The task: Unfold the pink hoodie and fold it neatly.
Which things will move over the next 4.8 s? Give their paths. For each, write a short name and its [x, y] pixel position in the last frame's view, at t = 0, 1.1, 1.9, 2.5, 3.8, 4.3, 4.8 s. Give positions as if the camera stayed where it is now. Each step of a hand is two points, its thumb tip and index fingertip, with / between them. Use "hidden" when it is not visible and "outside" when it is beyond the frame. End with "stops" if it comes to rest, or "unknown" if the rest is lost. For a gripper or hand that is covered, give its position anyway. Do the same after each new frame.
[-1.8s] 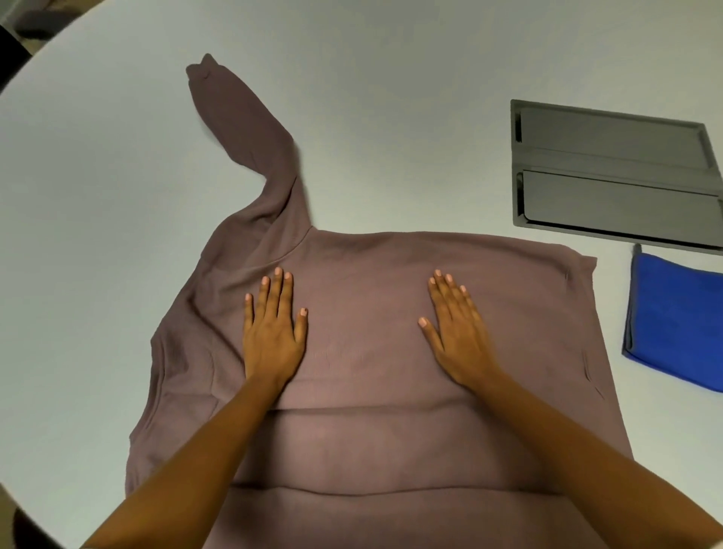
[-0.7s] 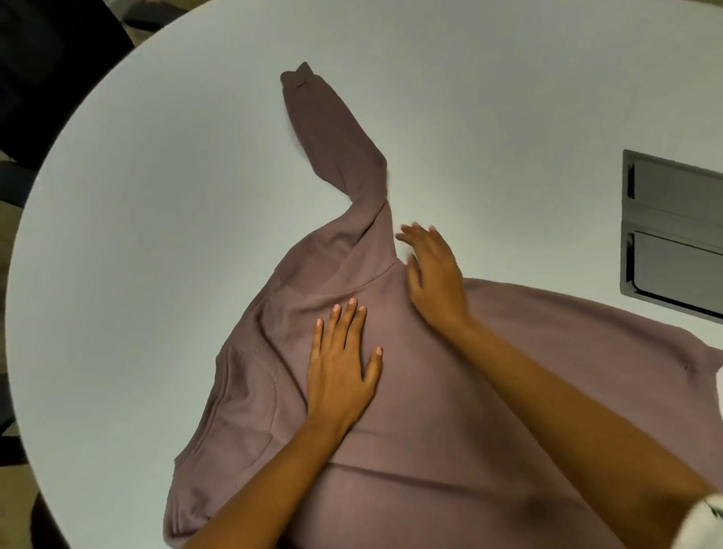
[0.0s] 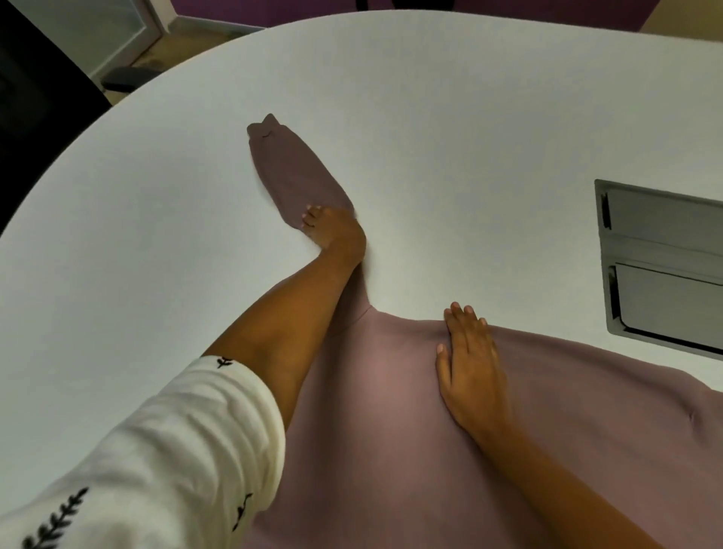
pink hoodie: [412, 475] [425, 531] [425, 531] [425, 531] [453, 477] [448, 470] [442, 458]
left hand: [341, 213]/[309, 206] [345, 338]/[328, 298] [326, 373]/[313, 332] [317, 402]/[303, 360] [388, 156]/[385, 155] [399, 215]/[389, 186] [409, 238]/[397, 210]
right hand: [445, 344]/[452, 313] [458, 381]/[477, 338] [570, 399]/[597, 365] [334, 309]/[334, 271] [448, 288]/[467, 257] [448, 288]/[467, 257] [440, 212]/[443, 195]

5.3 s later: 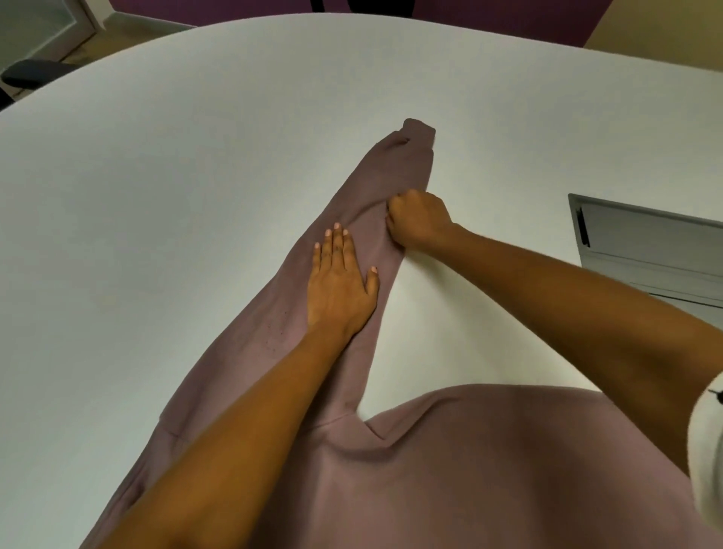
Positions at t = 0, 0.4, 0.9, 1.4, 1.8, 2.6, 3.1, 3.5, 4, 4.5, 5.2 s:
pink hoodie: [424, 509] [409, 488] [415, 491] outside outside outside outside outside outside outside outside
left hand: [370, 263]/[340, 229] [370, 261]/[341, 226] [371, 268]/[336, 223] [359, 275]/[365, 268] [377, 423]/[388, 410] [432, 543]/[427, 507] [406, 386]/[411, 384] [376, 409]/[398, 407] [321, 384]/[356, 377] [290, 341]/[308, 318] [298, 307]/[299, 271]
right hand: [396, 210]/[400, 210] [367, 179]/[346, 163] [413, 171]/[404, 168] [525, 250]/[528, 254] [625, 459]/[638, 452] outside outside outside outside outside [699, 404]/[670, 387]

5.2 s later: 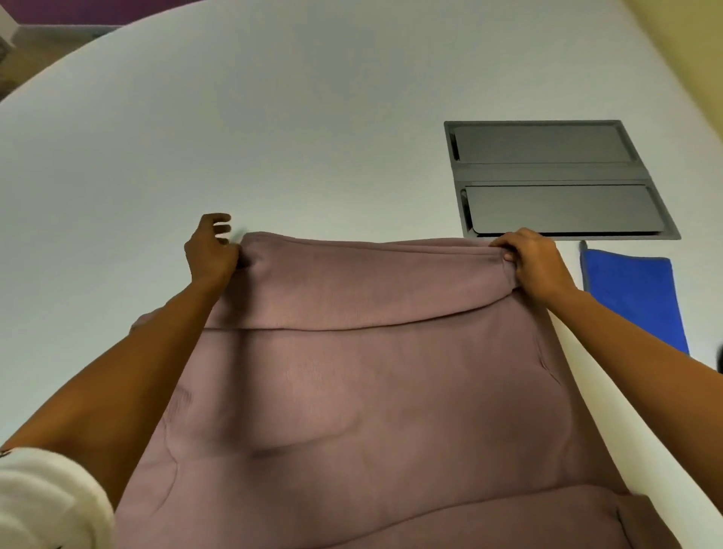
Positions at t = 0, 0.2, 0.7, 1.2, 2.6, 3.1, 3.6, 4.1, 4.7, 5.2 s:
pink hoodie: [361, 424] [360, 424] [364, 425] [355, 425] [317, 421] [333, 404] stops
left hand: [232, 243]/[227, 218] [267, 245]/[269, 222] [229, 229]/[240, 225] [300, 287]/[290, 254] [153, 307]/[150, 278] [231, 308]/[219, 276] [288, 328]/[276, 294] [299, 311]/[290, 284] [316, 413]/[301, 370] [300, 495]/[297, 451]
right hand: [516, 249]/[501, 243] [503, 239]/[493, 232] [514, 245]/[501, 238] [444, 288]/[453, 256] [259, 243]/[251, 223] [413, 274]/[428, 239] [419, 296]/[432, 263] [377, 304]/[391, 267] [385, 408]/[402, 362] [377, 540]/[365, 487]

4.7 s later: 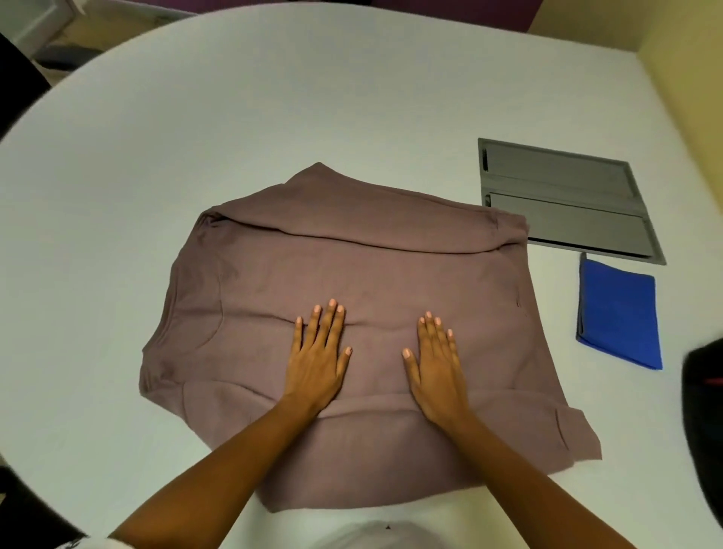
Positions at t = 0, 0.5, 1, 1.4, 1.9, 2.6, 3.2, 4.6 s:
pink hoodie: [361, 334] [361, 334] [361, 334] [361, 334] [361, 334] [361, 334] [361, 334] [371, 363]
left hand: [346, 348]/[336, 313] [327, 408]/[325, 377] [303, 381]/[305, 352] [261, 317]/[262, 292] [248, 373]/[238, 333] [287, 445]/[290, 399] [360, 472]/[367, 421] [270, 515]/[295, 484]
right hand: [407, 347]/[423, 320] [386, 453]/[381, 409] [332, 455]/[316, 416] [281, 472]/[260, 439] [327, 451]/[321, 407] [395, 453]/[408, 409] [412, 450]/[422, 405] [577, 484]/[561, 454]

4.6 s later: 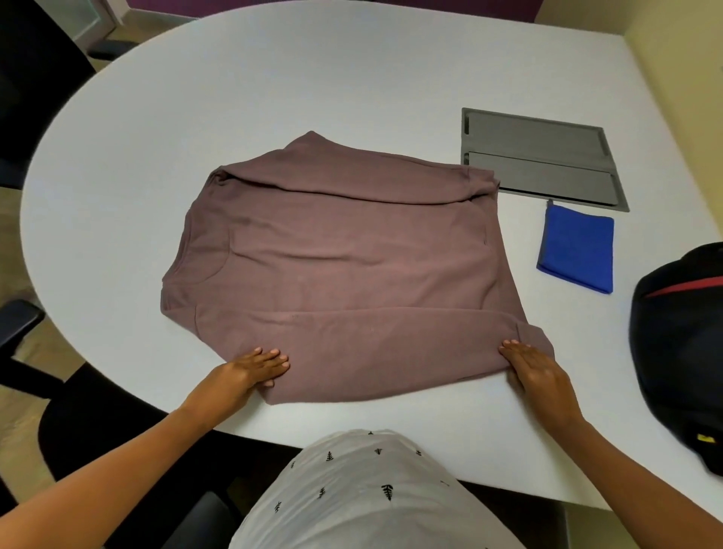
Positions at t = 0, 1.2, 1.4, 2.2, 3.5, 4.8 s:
pink hoodie: [350, 272] [344, 255] [341, 255] [340, 245] [340, 239] [346, 272]
left hand: [264, 382]/[285, 362] [255, 276]/[255, 279] [295, 296]/[296, 292] [272, 272]/[270, 268] [292, 270]/[290, 253] [307, 184]/[306, 163]
right hand: [518, 366]/[509, 348] [507, 270]/[509, 263] [494, 274]/[493, 271] [474, 289]/[474, 275] [422, 288]/[422, 271] [459, 214]/[455, 199]

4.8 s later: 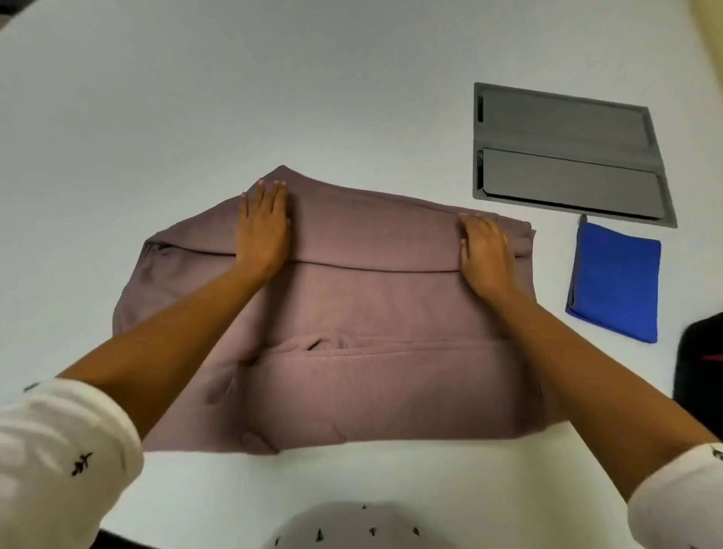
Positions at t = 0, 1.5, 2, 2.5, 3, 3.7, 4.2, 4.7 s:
pink hoodie: [333, 323] [333, 352] [336, 354] [341, 359] [341, 359] [341, 359] [341, 359] [350, 373]
left hand: [277, 212]/[275, 183] [222, 347]/[242, 338] [262, 326]/[268, 314] [336, 303]/[336, 267] [326, 305]/[324, 269] [274, 330]/[276, 311] [212, 409]/[201, 390] [176, 421]/[165, 400]
right hand: [473, 246]/[468, 224] [510, 342]/[513, 314] [523, 362]/[528, 338] [419, 301]/[431, 265] [472, 298]/[499, 270] [430, 356]/[443, 316] [304, 379]/[286, 356] [242, 391]/[246, 365]

